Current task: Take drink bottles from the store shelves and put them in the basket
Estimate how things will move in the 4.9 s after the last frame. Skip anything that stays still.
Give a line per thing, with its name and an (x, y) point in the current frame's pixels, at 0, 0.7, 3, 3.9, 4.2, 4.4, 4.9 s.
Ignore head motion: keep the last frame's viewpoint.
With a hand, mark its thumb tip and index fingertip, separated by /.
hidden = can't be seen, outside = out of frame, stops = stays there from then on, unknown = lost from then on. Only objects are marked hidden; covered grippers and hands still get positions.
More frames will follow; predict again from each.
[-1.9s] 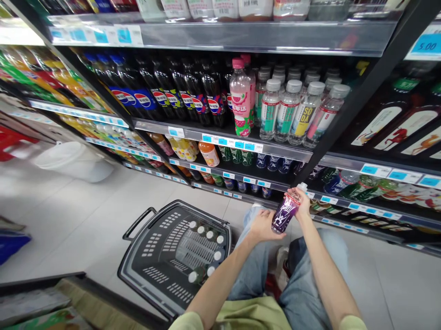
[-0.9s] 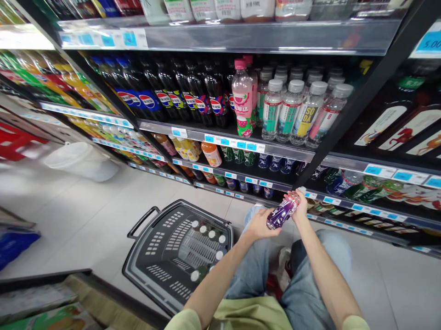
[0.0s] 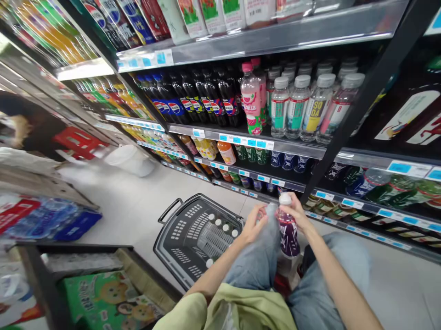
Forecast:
purple-label drink bottle: (288, 229) (259, 236) hidden (202, 215) stops
left hand: (268, 216)/(268, 207) (260, 240)/(260, 234) unknown
right hand: (280, 207)/(284, 198) (258, 249)/(256, 228) (255, 217)/(249, 216) (268, 224)/(260, 223) (310, 194)/(309, 193) (355, 183)/(373, 183) unknown

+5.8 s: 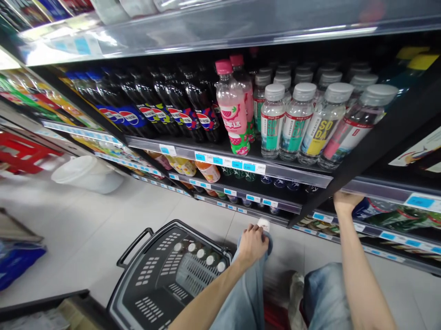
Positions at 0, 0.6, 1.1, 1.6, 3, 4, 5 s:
purple-label drink bottle: (347, 205) (357, 213) (304, 243) (289, 234) (291, 234) (289, 228) (289, 232)
left hand: (264, 237)/(264, 236) (270, 240)/(269, 234) (279, 256)/(277, 232) (271, 252)/(268, 235) (280, 256)/(274, 234) (280, 255)/(275, 235) (283, 262)/(275, 247)

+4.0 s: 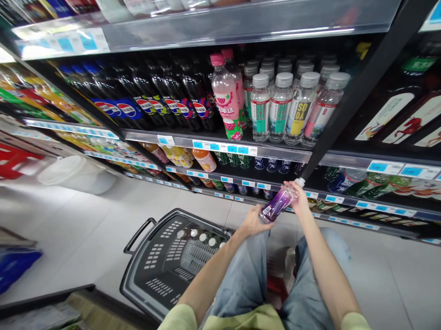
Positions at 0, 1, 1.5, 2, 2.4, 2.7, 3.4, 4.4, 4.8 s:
purple-label drink bottle: (279, 204) (279, 205) (280, 205) (277, 207) (276, 206) (277, 208) (276, 220) (236, 250) (195, 271)
left hand: (272, 226)/(268, 211) (275, 230)/(268, 220) (274, 230)/(269, 207) (272, 233)/(267, 207) (269, 232)/(267, 210) (272, 236)/(268, 208) (270, 248)/(266, 221) (236, 255)/(235, 230) (200, 272)/(186, 262)
right hand: (290, 182)/(291, 183) (291, 183)/(288, 183) (291, 182)/(290, 184) (289, 183)/(288, 184) (289, 184)/(286, 184) (289, 184)/(287, 185) (288, 192)/(285, 193) (232, 264)/(230, 243) (239, 249)/(238, 245)

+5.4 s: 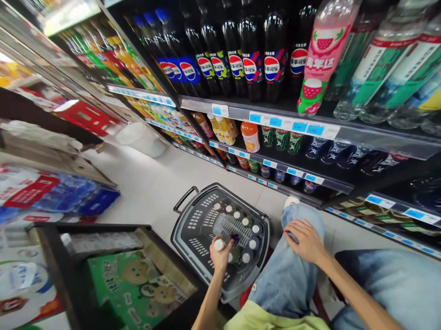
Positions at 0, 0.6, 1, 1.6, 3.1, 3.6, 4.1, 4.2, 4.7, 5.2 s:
purple-label drink bottle: (226, 242) (242, 241) (244, 236) stops
blue-label drink bottle: (317, 148) (317, 148) (317, 148) (317, 148) (317, 148) (317, 148) (311, 154) (309, 155) (302, 162) (314, 201)
left hand: (230, 240)/(220, 237) (247, 233)/(242, 230) (247, 235)/(244, 230) (249, 239)/(244, 232) unknown
right hand: (287, 232)/(284, 234) (290, 228)/(286, 230) (290, 226)/(285, 228) (287, 225)/(282, 228) (286, 225)/(283, 227) (285, 223)/(282, 226) (284, 220)/(281, 224) (283, 221)/(281, 225) (300, 211)/(297, 200) (313, 211)/(317, 200)

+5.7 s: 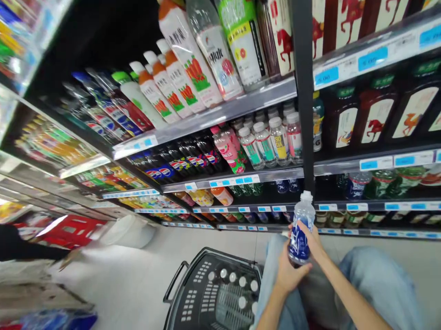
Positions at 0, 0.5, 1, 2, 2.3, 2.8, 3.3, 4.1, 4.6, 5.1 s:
blue-label drink bottle: (301, 231) (297, 232) (290, 237) (293, 243) (297, 245) (295, 246) (294, 246) stops
left hand: (311, 268)/(296, 239) (305, 274)/(286, 249) (278, 258)/(295, 257) (296, 279)/(290, 257) (297, 280)/(291, 258) unknown
right hand: (297, 220)/(293, 225) (305, 212)/(289, 216) (290, 219)/(277, 227) (297, 216)/(286, 219) (303, 215)/(294, 215) (302, 215)/(295, 217) (301, 215)/(296, 217) (300, 216)/(297, 218) (297, 218)/(297, 219) (294, 216)/(293, 218)

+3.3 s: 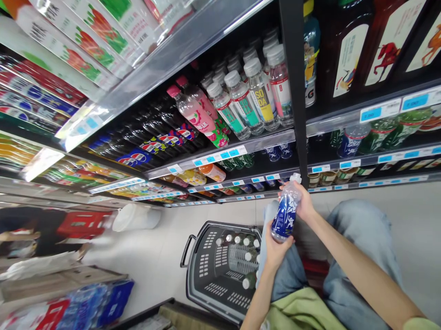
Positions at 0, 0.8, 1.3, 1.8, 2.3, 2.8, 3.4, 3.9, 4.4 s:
blue-label drink bottle: (286, 212) (286, 213) (284, 212) (284, 211) (284, 212) (284, 212) (294, 229) (293, 257) (287, 267)
right hand: (291, 182)/(287, 184) (291, 184)/(287, 185) (288, 185)/(288, 186) (285, 184)/(284, 186) (287, 186)/(286, 189) (283, 184)/(283, 187) (274, 206)/(271, 202) (280, 270)/(266, 247) (280, 282)/(265, 260)

